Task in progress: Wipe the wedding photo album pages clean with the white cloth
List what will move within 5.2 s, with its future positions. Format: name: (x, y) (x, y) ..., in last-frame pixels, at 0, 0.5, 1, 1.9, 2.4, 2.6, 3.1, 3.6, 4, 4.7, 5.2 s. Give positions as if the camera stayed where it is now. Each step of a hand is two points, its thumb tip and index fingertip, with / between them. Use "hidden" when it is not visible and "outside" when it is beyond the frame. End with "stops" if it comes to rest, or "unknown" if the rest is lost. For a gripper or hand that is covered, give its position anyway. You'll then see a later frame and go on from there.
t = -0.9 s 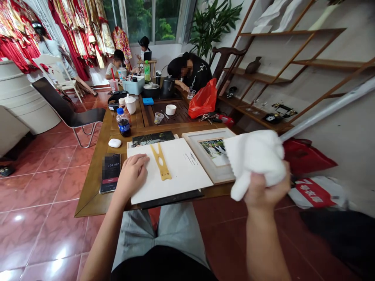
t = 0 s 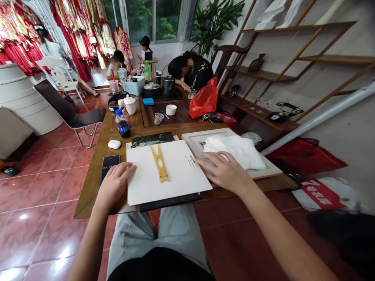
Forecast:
white cloth: (233, 151) (233, 151) (233, 151) (233, 151) (233, 151) (233, 151) (233, 151) (233, 151) (233, 151) (230, 151) (184, 170)
wedding portrait board with yellow stand on its back: (166, 171) (166, 171) (171, 175) (188, 159) (172, 160) (171, 156) (167, 160) (165, 164) stops
left hand: (126, 176)/(136, 167) (126, 176)/(136, 168) (125, 180)/(136, 170) (115, 172)/(119, 156) (127, 159)/(132, 157) (131, 154)/(133, 158) (135, 160)/(133, 168) (136, 165)/(132, 175) (131, 162)/(129, 170) (157, 154)/(154, 144) (155, 156)/(154, 145)
right hand: (206, 166)/(194, 159) (203, 167)/(187, 161) (212, 174)/(195, 163) (235, 165)/(226, 153) (210, 147)/(202, 145) (198, 141)/(196, 145) (186, 147)/(187, 152) (183, 150)/(185, 153) (192, 146)/(189, 148) (217, 155)/(217, 145) (187, 187)/(176, 172)

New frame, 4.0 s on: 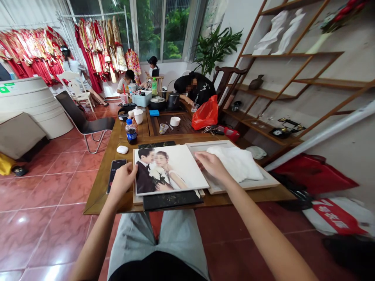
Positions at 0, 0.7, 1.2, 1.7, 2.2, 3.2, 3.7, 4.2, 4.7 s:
white cloth: (236, 162) (230, 160) (186, 173) (180, 166) (181, 163) (180, 166) (179, 162) (180, 169) (177, 159)
left hand: (138, 165)/(136, 173) (162, 159)/(160, 150) (161, 161)/(160, 151) (156, 159)/(160, 152) (156, 158)/(159, 152) (156, 157)/(155, 149) stops
right hand: (194, 153)/(192, 156) (218, 164)/(218, 155) (189, 190)/(179, 175) (174, 180)/(170, 161) (175, 177)/(172, 161) (174, 184)/(168, 166) (170, 175)/(166, 158) (176, 190)/(167, 171) (165, 167)/(163, 153)

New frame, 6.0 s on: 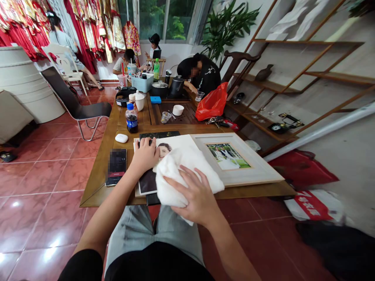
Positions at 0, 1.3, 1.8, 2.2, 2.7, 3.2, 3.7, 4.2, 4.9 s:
white cloth: (185, 176) (204, 174) (182, 172) (199, 169) (187, 170) (185, 165) (199, 164) (181, 167) (167, 178)
right hand: (170, 202)/(163, 178) (187, 188)/(184, 169) (166, 194)/(161, 170) (183, 179)/(181, 163) (170, 188)/(166, 166) (165, 182)/(163, 163) (183, 173)/(182, 158) (165, 190)/(160, 170) (150, 212)/(145, 186)

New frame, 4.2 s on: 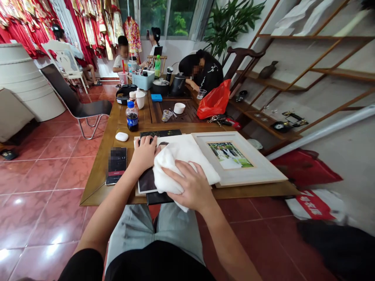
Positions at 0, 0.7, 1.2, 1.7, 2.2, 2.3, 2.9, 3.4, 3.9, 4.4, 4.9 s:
white cloth: (182, 166) (168, 177) (206, 169) (183, 170) (195, 164) (187, 164) (198, 160) (194, 157) (184, 152) (190, 149) (187, 146)
right hand: (165, 188)/(161, 168) (150, 211)/(145, 185) (191, 179)/(189, 164) (164, 190)/(160, 170) (174, 177)/(175, 161) (166, 181)/(165, 163) (180, 167)/(181, 153) (177, 166)/(177, 151) (165, 165)/(164, 148) (173, 155)/(174, 142) (170, 152)/(169, 138)

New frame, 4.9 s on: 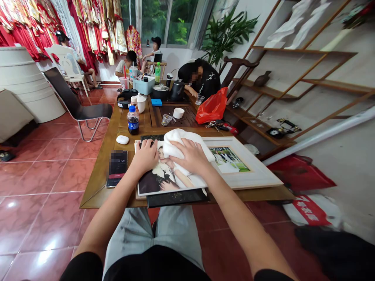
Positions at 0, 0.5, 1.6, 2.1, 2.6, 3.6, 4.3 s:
white cloth: (186, 150) (191, 151) (200, 172) (193, 167) (184, 152) (181, 152) (188, 164)
right hand: (170, 155)/(169, 142) (175, 155)/(175, 143) (184, 187)/(181, 168) (176, 180)/(174, 162) (167, 159)/(167, 145) (165, 163)/(163, 148) (174, 184)/(168, 165)

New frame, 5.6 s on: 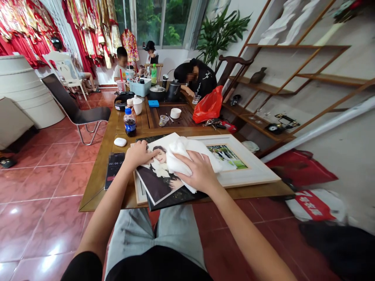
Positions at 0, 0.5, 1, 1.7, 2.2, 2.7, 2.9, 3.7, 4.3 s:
white cloth: (190, 159) (191, 161) (179, 165) (172, 163) (172, 163) (177, 158) (179, 161) (179, 168) (171, 168)
wedding portrait board with yellow stand on its back: (166, 166) (166, 166) (163, 163) (162, 160) (161, 157) (161, 157) (162, 160) (160, 168) (159, 164)
left hand: (159, 151)/(147, 146) (152, 145)/(142, 153) (142, 147)/(136, 156) (136, 152)/(133, 159) (135, 153)/(135, 161) (137, 160)/(139, 166) (140, 165)/(142, 170) (142, 176)/(143, 181) (135, 165)/(135, 172)
right hand: (176, 170)/(174, 154) (178, 174)/(175, 157) (167, 181)/(162, 163) (160, 194)/(153, 166) (166, 190)/(155, 166) (179, 191)/(162, 171) (183, 195)/(165, 174) (191, 199)/(169, 180) (172, 197)/(157, 176)

